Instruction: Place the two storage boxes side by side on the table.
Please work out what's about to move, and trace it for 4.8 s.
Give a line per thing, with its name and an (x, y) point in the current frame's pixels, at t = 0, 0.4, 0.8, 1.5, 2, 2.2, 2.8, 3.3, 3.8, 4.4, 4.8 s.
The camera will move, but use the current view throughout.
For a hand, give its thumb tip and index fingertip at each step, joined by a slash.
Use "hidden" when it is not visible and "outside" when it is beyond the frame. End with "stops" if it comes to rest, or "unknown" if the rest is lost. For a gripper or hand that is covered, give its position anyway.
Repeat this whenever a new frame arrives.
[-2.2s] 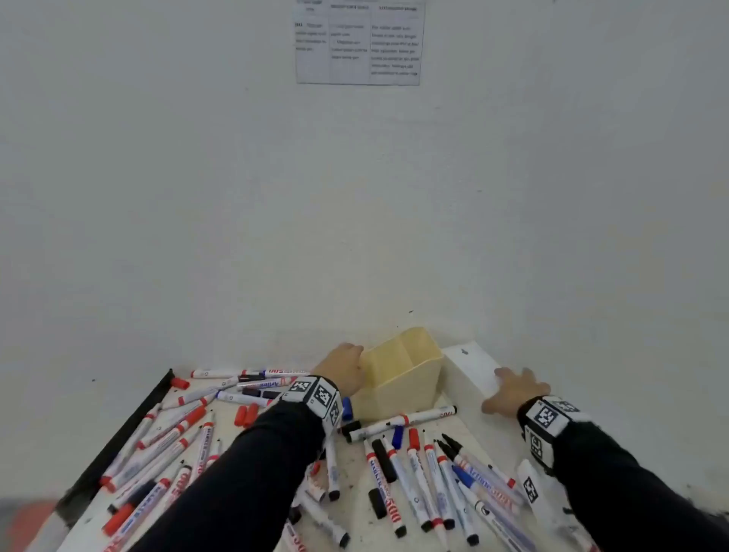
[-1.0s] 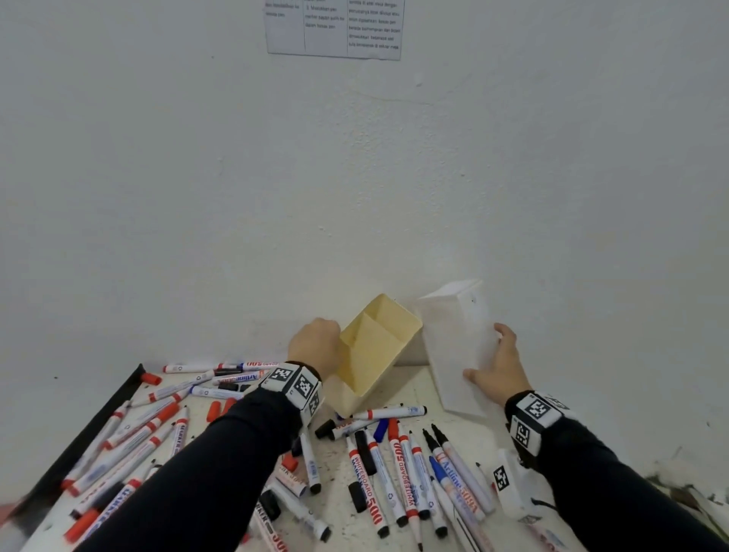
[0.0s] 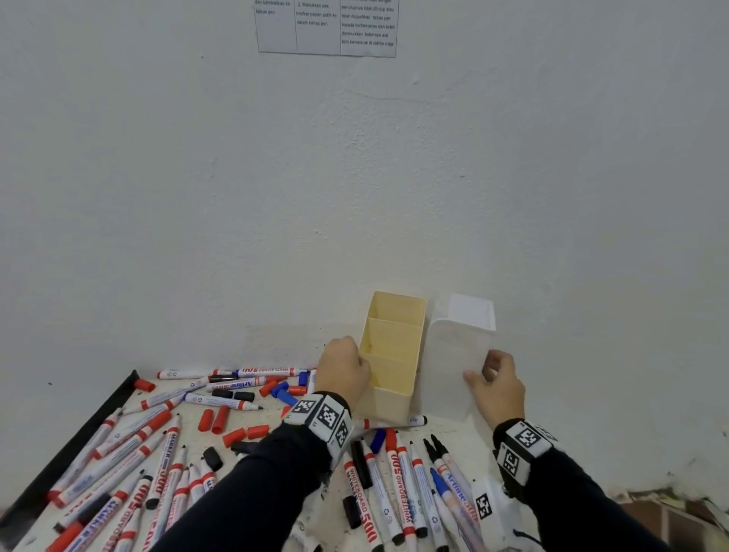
yellow storage box: (391, 356) (373, 354) (360, 356) (413, 356) (430, 376) (433, 375) (380, 351) (436, 365) (438, 375) (430, 375) (423, 374)
white storage box: (457, 356) (454, 350) (434, 353) (491, 367) (497, 365) (495, 363) (446, 368) (500, 366) (502, 360) (491, 355) (487, 354)
left hand: (357, 351)/(357, 355) (341, 353)/(340, 357) (328, 355)/(327, 359) (379, 358)/(379, 360) (401, 375)/(397, 372) (401, 370)/(398, 372) (349, 354)/(352, 366) (400, 371)/(403, 374) (405, 374)/(407, 372) (404, 382)/(407, 379) (393, 383)/(394, 382)
right hand: (468, 372)/(489, 352) (414, 351)/(497, 322) (415, 359)/(487, 320) (522, 361)/(527, 333) (515, 362)/(531, 333) (523, 370)/(528, 336) (471, 367)/(479, 335) (530, 370)/(536, 339) (464, 359)/(548, 325) (458, 361)/(533, 318) (456, 361)/(526, 326)

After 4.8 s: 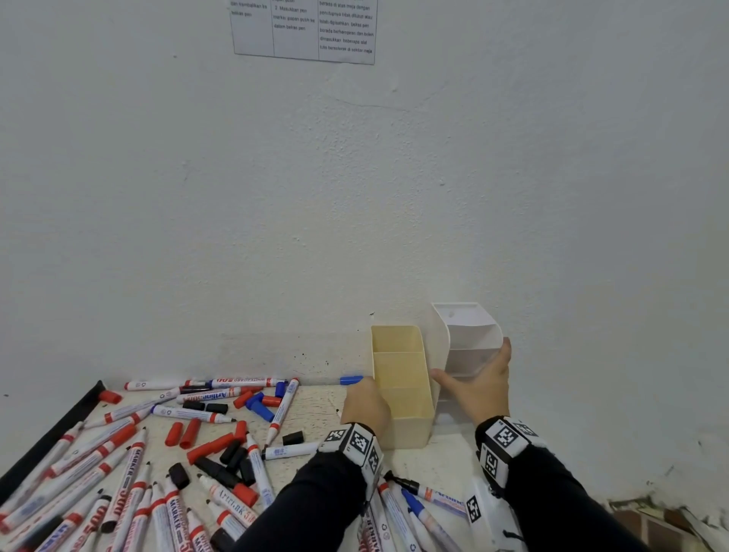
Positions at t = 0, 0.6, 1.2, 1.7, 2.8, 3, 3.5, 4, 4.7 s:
yellow storage box: (402, 385) (395, 386) (394, 386) (387, 385) stops
white storage box: (466, 364) (455, 362) (452, 359) (448, 357) (439, 351) (439, 350) (445, 350) (444, 350) (442, 355)
left hand: (372, 395)/(373, 393) (367, 390)/(365, 391) (367, 387)/(378, 382) (365, 384)/(375, 384) (355, 386)/(368, 381) (353, 386)/(367, 379) (358, 384)/(364, 372) (365, 391)/(360, 369) (315, 421)/(327, 407)
right hand: (435, 372)/(506, 336) (424, 371)/(487, 341) (439, 362)/(477, 346) (477, 364)/(466, 355) (428, 351)/(478, 336) (408, 355)/(479, 334) (417, 361)/(485, 336) (416, 363)/(482, 338) (425, 502)/(436, 496)

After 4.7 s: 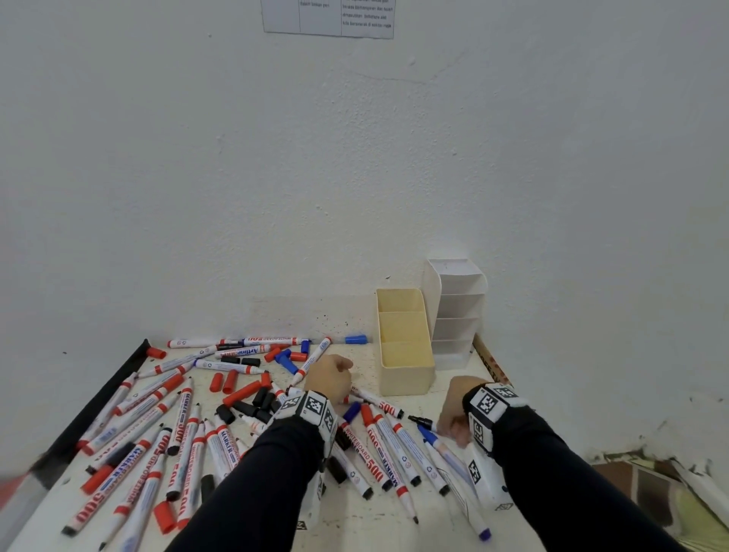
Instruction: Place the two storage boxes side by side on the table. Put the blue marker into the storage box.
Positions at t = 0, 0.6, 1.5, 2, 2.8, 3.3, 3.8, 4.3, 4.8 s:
blue marker: (448, 455) (436, 426) (423, 409) (403, 383) (388, 409) (499, 364) (515, 361) (481, 287) (454, 288)
blue marker cap: (355, 339) (355, 339) (348, 349) (344, 354) (369, 392) (489, 334) (528, 314) (510, 278) (455, 286)
black marker: hidden hidden hidden hidden (508, 430) (508, 430) (493, 419) (446, 391) (343, 374)
left hand: (340, 369)/(349, 359) (358, 354)/(365, 336) (345, 355)/(340, 343) (345, 357)/(349, 347) (362, 360)/(373, 362) (464, 405)/(465, 410) (482, 429)/(478, 427) (439, 409)/(435, 390) (343, 388)/(342, 373)
right hand: (438, 432)/(448, 428) (424, 422)/(430, 426) (409, 406)/(406, 410) (393, 369)/(388, 385) (366, 372)/(377, 405) (488, 325)/(491, 359) (517, 312)/(513, 318) (507, 275)/(504, 270) (457, 287)/(455, 281)

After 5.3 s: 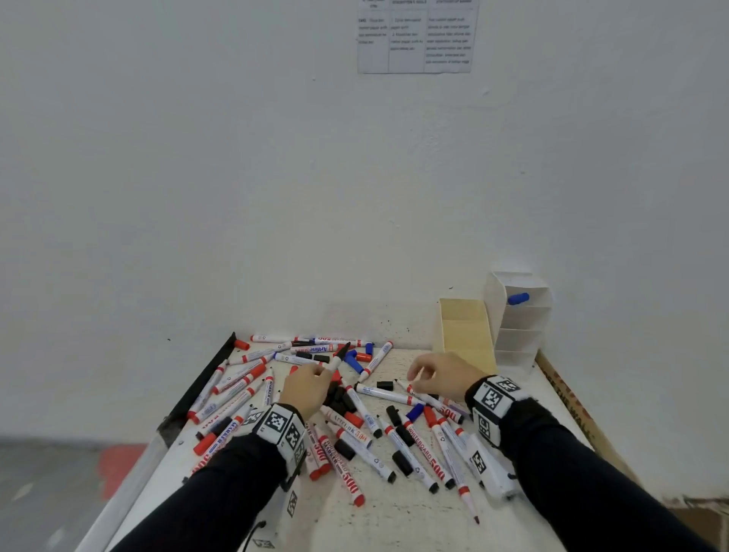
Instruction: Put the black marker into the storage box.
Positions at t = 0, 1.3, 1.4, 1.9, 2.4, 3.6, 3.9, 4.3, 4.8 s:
black marker: (331, 365) (275, 389) (279, 392) (323, 386) (399, 385) (522, 319) (508, 324) stops
black marker cap: hidden hidden hidden (341, 372) (408, 372) (533, 316) (509, 323) stops
black marker with red bands: hidden hidden hidden hidden hidden (395, 406) (367, 391) (348, 394) (346, 405)
black marker cap: hidden hidden hidden hidden hidden hidden hidden (388, 410) (394, 387)
left hand: (328, 368)/(329, 385) (272, 398)/(270, 392) (276, 399)/(275, 393) (318, 386)/(327, 387) (408, 376)/(414, 395) (393, 407)/(378, 394) (360, 405)/(359, 391) (348, 414)/(345, 404) (327, 414)/(341, 397)
right hand: (411, 385)/(408, 381) (313, 398)/(320, 389) (315, 388)/(318, 385) (345, 356)/(346, 365) (401, 348)/(411, 370) (536, 318)/(536, 309) (518, 335)/(515, 322) (385, 432)/(393, 434) (394, 391)/(392, 381)

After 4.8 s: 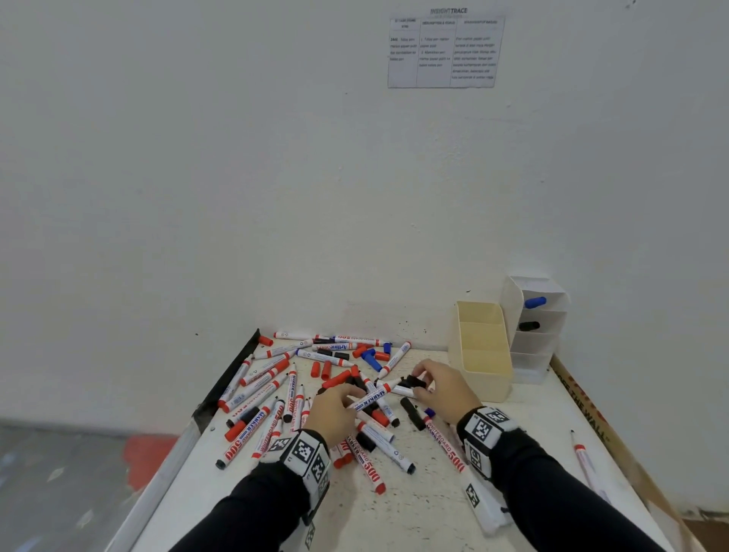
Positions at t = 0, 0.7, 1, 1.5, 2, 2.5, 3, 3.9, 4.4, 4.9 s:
black marker with red bands: (369, 398) (388, 409) (395, 408) (410, 408) (450, 395) (497, 306) (474, 309) (490, 320) stops
black marker cap: (415, 382) (450, 376) (438, 386) (438, 394) (464, 379) (513, 293) (487, 297) (495, 317) stops
black marker with red bands: (447, 446) (447, 446) (447, 446) (447, 446) (447, 446) (456, 458) (403, 392) (356, 387) (370, 401) (390, 401)
black marker cap: hidden hidden hidden hidden hidden hidden hidden (404, 413) (406, 377) (415, 389)
left hand: (351, 406)/(364, 391) (372, 413)/(383, 399) (375, 417)/(387, 402) (388, 415)/(402, 408) (450, 390)/(460, 420) (453, 430)/(449, 435) (411, 395)/(417, 381) (356, 391)/(354, 376) (358, 406)/(367, 389) (399, 394)/(398, 392)
right hand: (414, 387)/(413, 377) (439, 380)/(441, 362) (437, 393)/(436, 377) (439, 387)/(436, 391) (458, 357)/(462, 388) (508, 291)/(503, 289) (483, 297)/(481, 297) (400, 426)/(398, 414) (407, 385)/(401, 374) (408, 361)/(423, 393)

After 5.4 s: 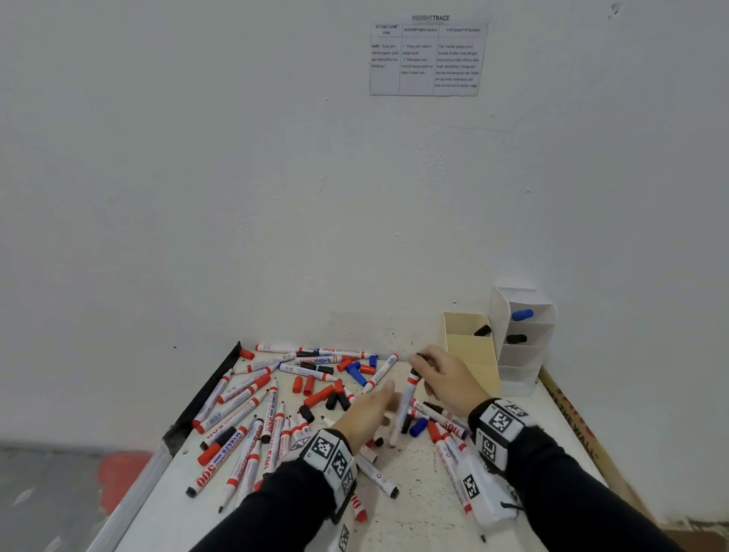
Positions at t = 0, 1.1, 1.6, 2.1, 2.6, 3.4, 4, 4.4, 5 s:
black marker with red bands: (402, 411) (467, 333) (468, 331) (468, 331) (468, 331) (468, 331) hidden hidden hidden
black marker cap: (416, 372) (478, 325) (474, 326) (474, 326) (474, 326) (474, 326) hidden hidden hidden
black marker with red bands: hidden (353, 385) (348, 375) (355, 402) (371, 409) (403, 396) (469, 309) (464, 324) (459, 330)
black marker cap: hidden (405, 422) (399, 400) (392, 378) (405, 383) (419, 382) (485, 294) (473, 317) (463, 325)
black marker with red bands: (392, 406) (392, 406) (392, 406) (392, 406) (392, 406) (392, 406) (392, 406) (404, 409) (372, 360)
left hand: (395, 380)/(409, 402) (374, 403)/(370, 397) (351, 392)/(347, 372) (340, 422)/(351, 401) (353, 426)/(363, 403) (396, 383)/(402, 411) (397, 392)/(394, 389) (388, 408)/(396, 398) (376, 358)/(371, 358)
right hand: (410, 354)/(409, 366) (452, 338)/(449, 340) (398, 417)/(397, 420) (395, 381)/(391, 371) (411, 386)/(403, 376) (416, 360)/(415, 387) (478, 292)/(475, 289) (469, 315)/(467, 313) (465, 332)/(461, 316)

